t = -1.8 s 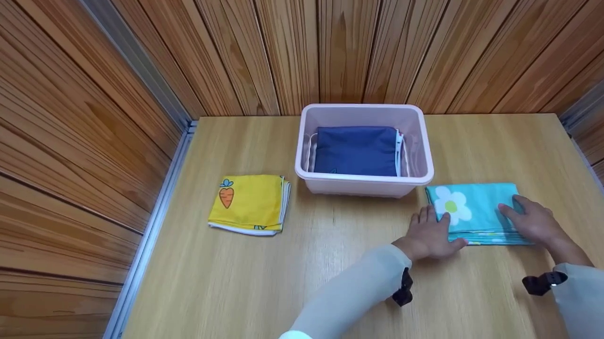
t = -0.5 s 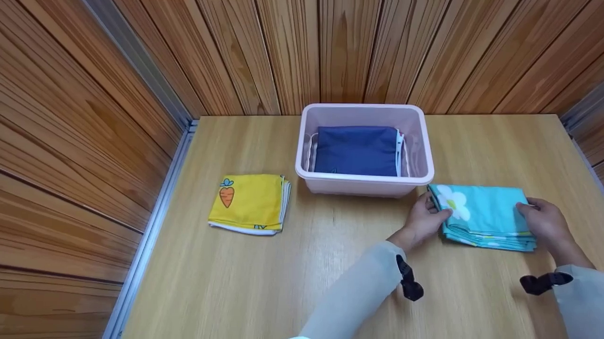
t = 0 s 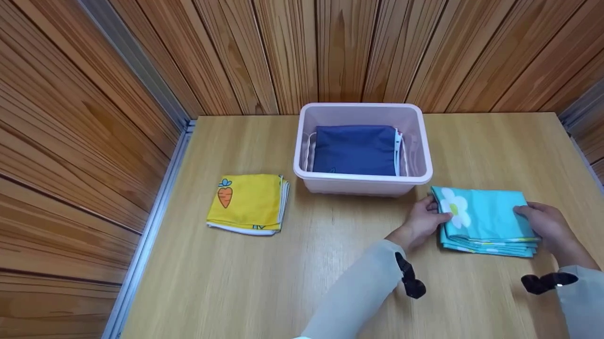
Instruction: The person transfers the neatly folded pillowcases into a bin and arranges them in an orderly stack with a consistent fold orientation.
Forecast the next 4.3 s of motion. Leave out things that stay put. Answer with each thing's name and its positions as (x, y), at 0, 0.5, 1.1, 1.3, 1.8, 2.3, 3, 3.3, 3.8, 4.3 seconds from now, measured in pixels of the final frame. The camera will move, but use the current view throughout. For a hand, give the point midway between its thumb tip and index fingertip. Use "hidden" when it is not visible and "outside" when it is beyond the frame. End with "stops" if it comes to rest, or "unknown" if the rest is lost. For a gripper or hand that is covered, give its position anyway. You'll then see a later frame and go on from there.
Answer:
turquoise flower-print pillowcase: (485, 219) (487, 221) (483, 221) (483, 221) (482, 222) (482, 223) (483, 222) (487, 220) (494, 216) (502, 210)
left hand: (448, 206) (448, 208) (444, 204) (448, 206) (453, 212) (452, 212) (454, 211) (457, 208) (464, 205) (469, 197)

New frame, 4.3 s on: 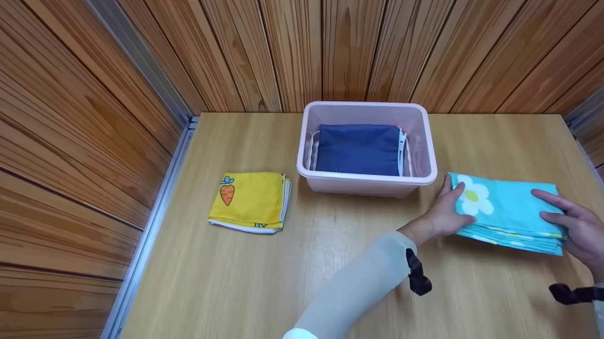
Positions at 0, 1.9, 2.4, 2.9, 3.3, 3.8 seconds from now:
turquoise flower-print pillowcase: (506, 213) (537, 187) (542, 181) (526, 172) (510, 164) (493, 154)
left hand: (473, 199) (495, 172) (498, 165) (482, 159) (466, 152) (449, 143)

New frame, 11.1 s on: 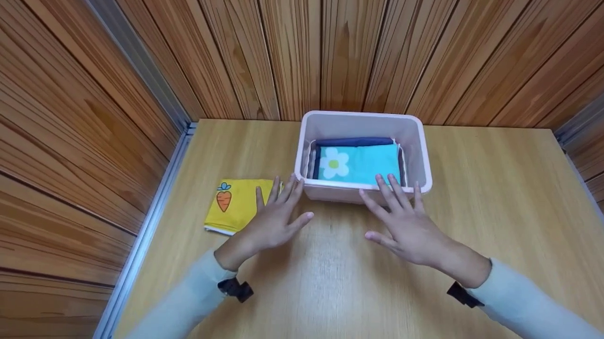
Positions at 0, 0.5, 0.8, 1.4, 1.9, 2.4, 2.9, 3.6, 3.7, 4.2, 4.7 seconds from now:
yellow carrot-print pillowcase: (244, 205) (244, 205) (244, 205) (244, 205) (244, 205) (244, 205) (244, 205) (249, 207) (250, 207) (250, 209) (251, 217)
left hand: (314, 196) (295, 208) (283, 210) (269, 214) (253, 211) (232, 207) (222, 202) (220, 203) (220, 202) (220, 203) (226, 208)
right hand: (366, 213) (339, 236) unknown

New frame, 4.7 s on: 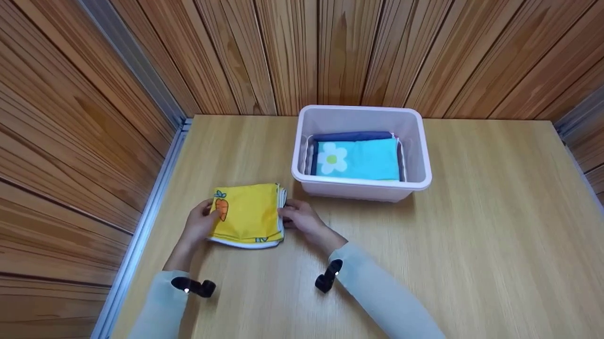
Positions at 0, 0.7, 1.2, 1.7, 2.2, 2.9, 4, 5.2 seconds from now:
left hand: (223, 205) (221, 206) (221, 207) (221, 202) (221, 202) (235, 212) (233, 212) (227, 204)

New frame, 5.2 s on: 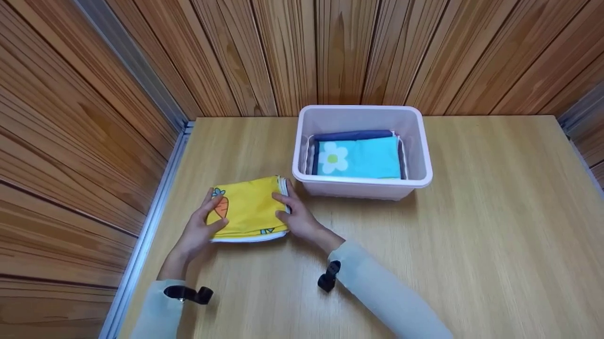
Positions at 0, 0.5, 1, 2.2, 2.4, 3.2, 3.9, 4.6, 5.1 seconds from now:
yellow carrot-print pillowcase: (248, 209) (245, 206) (242, 201) (239, 193) (238, 191) (236, 183) (239, 175) (249, 166) (257, 163)
left hand: (229, 206) (226, 204) (223, 201) (218, 190) (216, 189) (214, 180) (215, 172) (224, 163) (231, 159)
right hand: (278, 203) (276, 199) (274, 194) (272, 184) (270, 181) (270, 173) (274, 165) (285, 158) (293, 154)

